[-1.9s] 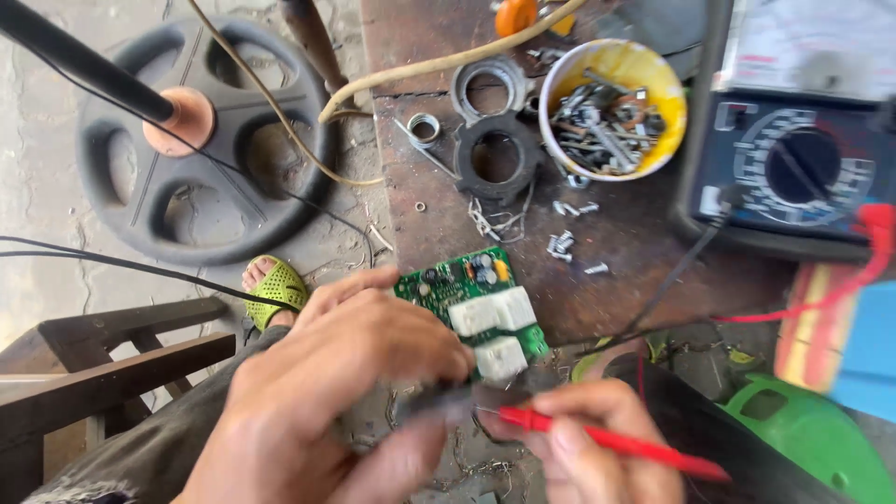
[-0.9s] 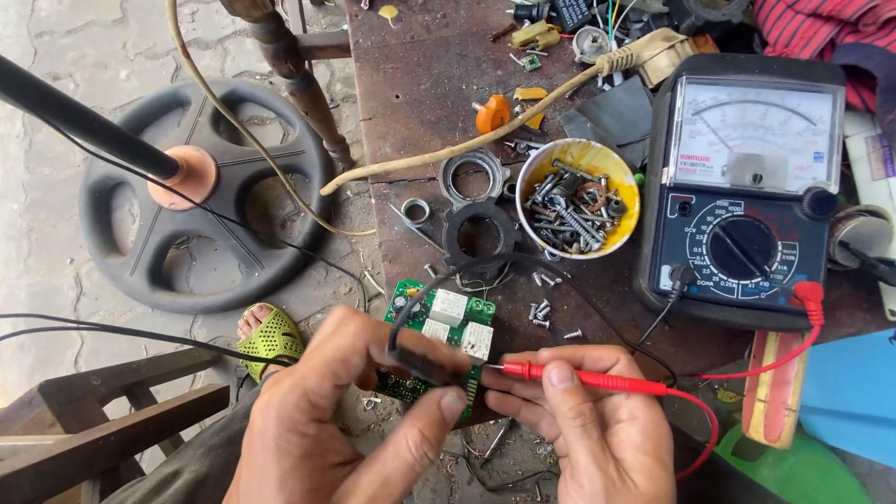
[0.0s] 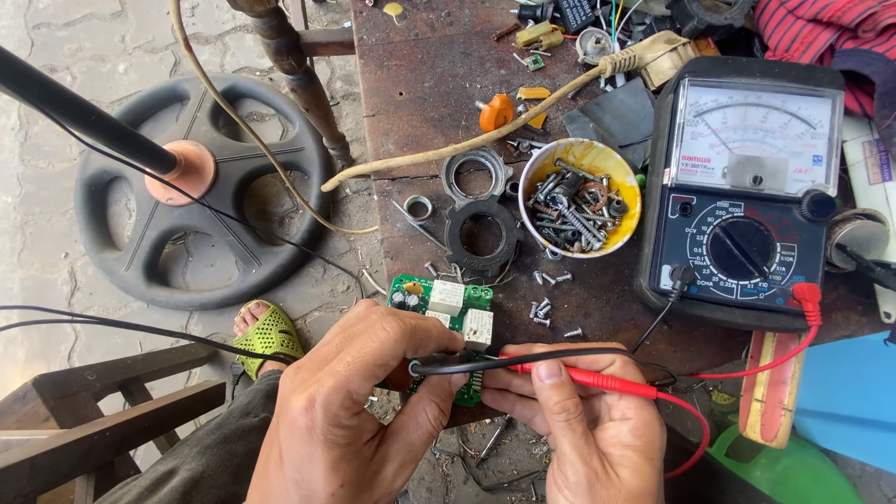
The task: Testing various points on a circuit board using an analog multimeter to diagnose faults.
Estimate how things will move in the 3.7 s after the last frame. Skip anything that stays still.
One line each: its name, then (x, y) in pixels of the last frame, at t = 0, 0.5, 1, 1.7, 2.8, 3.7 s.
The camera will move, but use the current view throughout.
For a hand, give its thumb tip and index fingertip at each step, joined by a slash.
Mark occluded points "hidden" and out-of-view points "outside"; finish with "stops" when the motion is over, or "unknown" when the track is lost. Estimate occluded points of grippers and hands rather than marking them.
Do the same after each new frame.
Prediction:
red multimeter test probe: (578, 375) (578, 375) (565, 376) (614, 486) (438, 338) (445, 346)
black multimeter test probe: (440, 364) (440, 361) (441, 361) hidden (580, 406) (578, 394)
left hand: (451, 369)/(456, 350) (457, 367)/(455, 350) (463, 361)/(464, 350) outside (462, 364)/(459, 337) (466, 364)/(463, 337)
right hand: (547, 363)/(542, 355) (546, 364)/(544, 359) (534, 361)/(527, 362) (607, 490)/(543, 458) (536, 388)/(543, 384) (530, 376)/(542, 376)

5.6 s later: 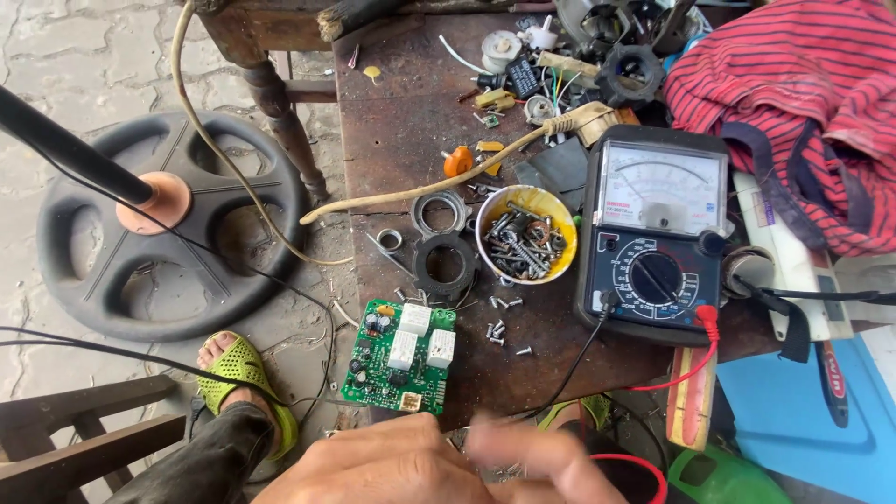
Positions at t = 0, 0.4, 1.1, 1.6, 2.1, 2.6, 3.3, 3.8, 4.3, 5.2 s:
red multimeter test probe: hidden (555, 458) (561, 413) (552, 401) (555, 406) (526, 412) (525, 409) (518, 412) (505, 406) (522, 398)
black multimeter test probe: hidden (548, 477) (400, 337) (373, 354) (372, 366) (384, 378) (386, 376) (383, 378) (391, 381) (404, 362)
left hand: outside (496, 455)/(502, 445) (423, 365)/(389, 368) (407, 377)/(404, 355) (415, 367)/(404, 352) (427, 377)/(414, 356) (428, 374)/(418, 357) (403, 374)/(428, 364) (418, 385)/(421, 371) (424, 374)/(415, 352)
right hand: outside/(483, 469) (499, 459)/(489, 433) (578, 385)/(517, 382) (511, 389)/(513, 387) (510, 390)/(513, 390) (491, 414)/(502, 400) (489, 405)/(504, 396) (481, 403)/(487, 405) (479, 400)/(494, 397) (485, 381)/(487, 388)

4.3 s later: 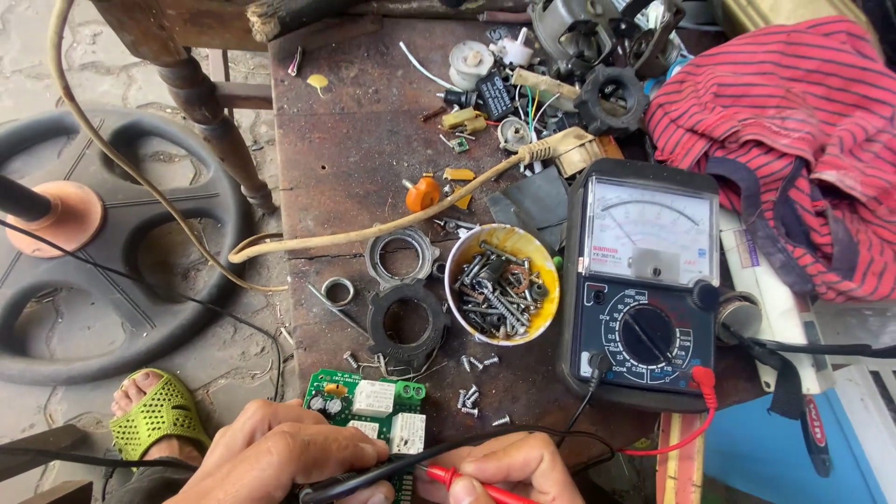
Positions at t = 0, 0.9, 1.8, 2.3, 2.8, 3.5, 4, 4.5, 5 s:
red multimeter test probe: (483, 490) (504, 486) (517, 489) (509, 485) (506, 492) (505, 493) (505, 492) (498, 498) (513, 497)
black multimeter test probe: (343, 484) (360, 461) (339, 432) (341, 437) (343, 459) (340, 462) (351, 464) (353, 452) (343, 450)
left hand: (379, 484)/(383, 468) (386, 476)/(375, 445) (378, 468)/(344, 475) (369, 471)/(355, 450) (365, 479)/(351, 465) (368, 482)/(354, 471) (370, 485)/(358, 469) (375, 480)/(364, 444) (368, 480)/(360, 464)
right hand: (453, 485)/(470, 477) (460, 468)/(462, 473) (484, 486)/(471, 455) (459, 479)/(464, 464) (451, 479)/(462, 470) (448, 479)/(463, 472) (448, 478)/(462, 472) (442, 485)/(454, 480) (444, 481)/(457, 469)

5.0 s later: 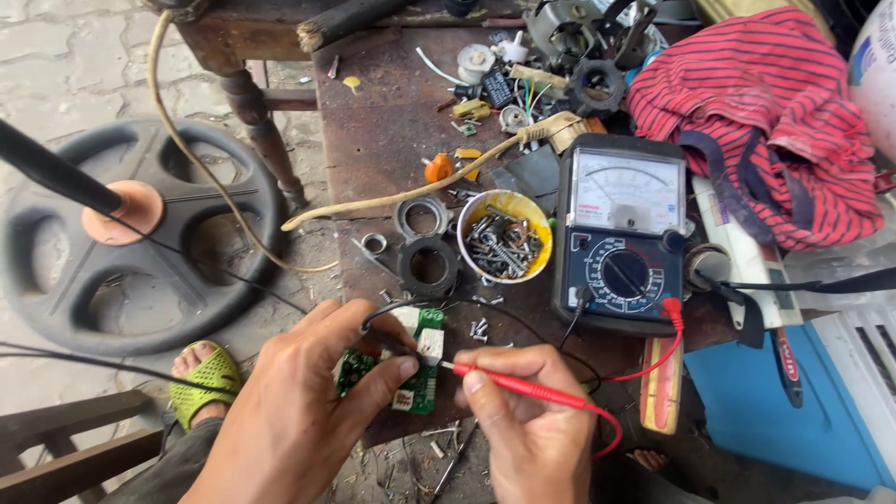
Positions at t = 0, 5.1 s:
red multimeter test probe: (521, 386) outside
left hand: (412, 363)/(404, 355) (700, 356)/(672, 328)
right hand: (467, 375)/(477, 369) outside

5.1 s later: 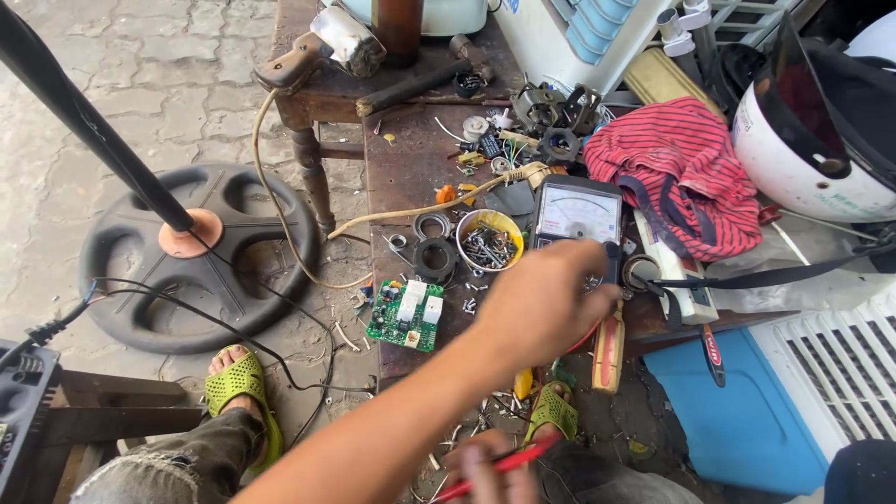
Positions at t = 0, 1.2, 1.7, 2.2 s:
red multimeter test probe: (497, 466) (481, 313) (477, 313) (520, 314)
left hand: (611, 292)/(596, 278) (401, 271)/(409, 258) (407, 272)/(418, 269) (418, 286)/(419, 273)
right hand: (474, 449)/(463, 456) (455, 311)/(449, 325) (446, 310)/(447, 324) (497, 305)/(495, 309)

